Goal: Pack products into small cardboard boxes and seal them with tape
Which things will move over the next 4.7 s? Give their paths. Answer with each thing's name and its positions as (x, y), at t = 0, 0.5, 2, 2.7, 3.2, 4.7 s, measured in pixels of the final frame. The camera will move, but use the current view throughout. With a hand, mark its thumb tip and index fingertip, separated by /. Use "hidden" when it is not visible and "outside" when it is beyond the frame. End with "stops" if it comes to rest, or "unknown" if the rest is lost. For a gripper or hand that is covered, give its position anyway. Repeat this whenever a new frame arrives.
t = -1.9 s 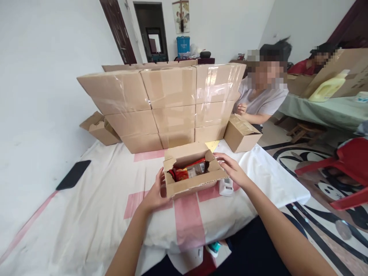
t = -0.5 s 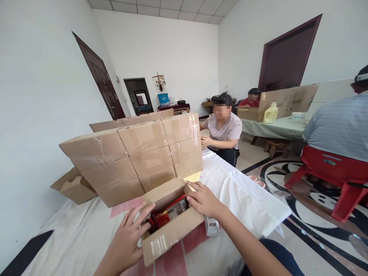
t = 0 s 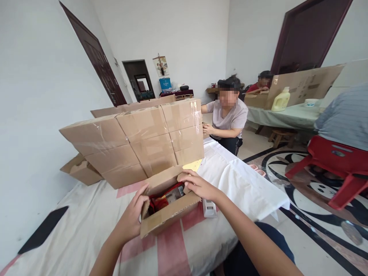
small taped cardboard box: (168, 202) (167, 199) (161, 198) stops
left hand: (153, 215)/(150, 205) (144, 201)/(133, 186) (225, 239)/(222, 243) (215, 212)/(207, 203) (207, 200)/(208, 209) (210, 212)/(211, 225)
right hand: (187, 183)/(180, 183) (183, 187)/(184, 167) (206, 184)/(211, 187) (207, 185)/(209, 189) (207, 185)/(205, 184) (202, 184)/(199, 191)

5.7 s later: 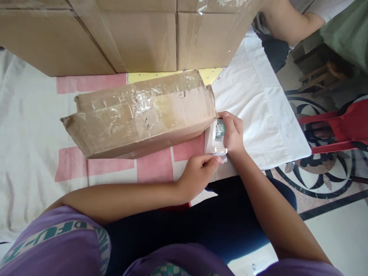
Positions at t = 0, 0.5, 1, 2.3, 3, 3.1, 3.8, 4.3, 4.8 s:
strip of clear tape: hidden hidden hidden hidden hidden hidden hidden (221, 161) (226, 176)
left hand: (222, 157)/(226, 167) (232, 178)/(232, 183) (227, 154)/(226, 163) (223, 159)/(221, 166) (224, 160)/(222, 167) (224, 160)/(221, 167) (227, 161)/(222, 169) (225, 156)/(224, 164) (226, 177)/(227, 179)

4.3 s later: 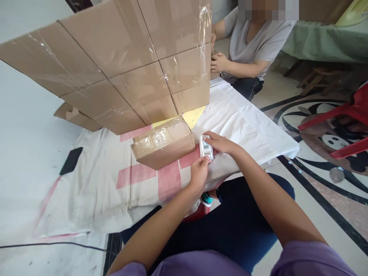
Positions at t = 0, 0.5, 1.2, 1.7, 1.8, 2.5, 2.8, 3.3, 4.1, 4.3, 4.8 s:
small taped cardboard box: (164, 143) (164, 143) (164, 143) (164, 143) (166, 142) (173, 138) (172, 139) (172, 138) (160, 142) (162, 143) (164, 142)
strip of clear tape: (206, 159) (208, 166) (183, 164) (162, 154) (159, 135) (162, 132) (162, 133) (162, 133) (140, 139) hidden hidden
left hand: (209, 156)/(211, 162) (209, 167)/(213, 170) (181, 169)/(185, 165) (151, 163)/(155, 158) (147, 144)/(153, 141) (152, 140)/(161, 142) (152, 141)/(162, 142) (152, 141)/(161, 143) (132, 137)/(138, 127) (134, 138)/(144, 131) (137, 138)/(150, 135)
right hand: (203, 137)/(202, 138) (205, 137)/(203, 132) (186, 164)/(188, 166) (179, 148)/(179, 153) (176, 136)/(177, 141) (172, 126)/(177, 131) (172, 127)/(175, 131) (172, 127)/(176, 129) (148, 135)/(153, 140) (133, 140)/(138, 144) (131, 140)/(137, 143)

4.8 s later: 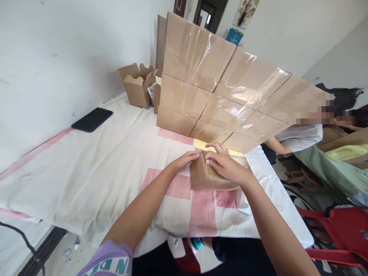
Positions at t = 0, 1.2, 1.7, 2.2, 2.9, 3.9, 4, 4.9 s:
small taped cardboard box: (216, 172) (222, 173) (223, 177) (221, 174) (217, 173) (214, 175) (211, 172) (174, 142)
left hand: (201, 155)/(206, 157) (205, 155)/(210, 156) (206, 159)/(210, 152) (207, 163)/(212, 153) (204, 163)/(208, 151) (160, 128)/(159, 131) (158, 128)/(156, 131) (155, 124)/(151, 129)
right hand: (208, 159)/(208, 164) (204, 177)/(204, 161) (199, 176)/(202, 166) (203, 180)/(204, 171) (243, 182)/(261, 170) (215, 184)/(220, 179) unknown

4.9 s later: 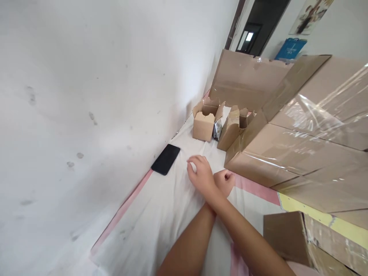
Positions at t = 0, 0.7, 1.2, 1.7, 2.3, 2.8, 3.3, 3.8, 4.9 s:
small taped cardboard box: (316, 247) (316, 247) (316, 247) (316, 247) (316, 247) outside outside outside outside
small white label sticker: hidden (176, 140) (174, 139) (218, 187) outside outside outside outside outside
left hand: (230, 173)/(226, 180) (203, 161)/(207, 164) (201, 160)/(206, 165) (206, 160)/(212, 166) (296, 225)/(279, 224) outside/(331, 232) outside/(341, 242) outside/(342, 244) outside
right hand: (192, 167)/(188, 165) (176, 140)/(177, 135) (174, 139)/(173, 140) unknown

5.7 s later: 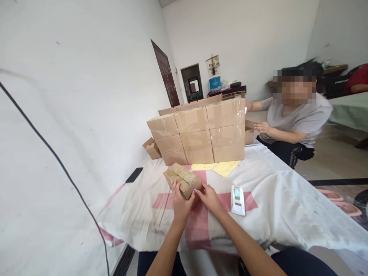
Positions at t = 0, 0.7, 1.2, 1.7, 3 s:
small taped cardboard box: (183, 181) (273, 146) (269, 162) (261, 156) (260, 153)
small white label sticker: (194, 191) (284, 172) (275, 166) (269, 161) (269, 161)
left hand: (192, 191)/(181, 182) (280, 169)/(270, 152) (276, 177)/(269, 166) (270, 164)/(262, 155) (153, 161)/(144, 159)
right hand: (197, 190)/(197, 188) (282, 169)/(288, 166) (280, 177)/(286, 176) (282, 178)/(294, 177) (162, 168)/(163, 170)

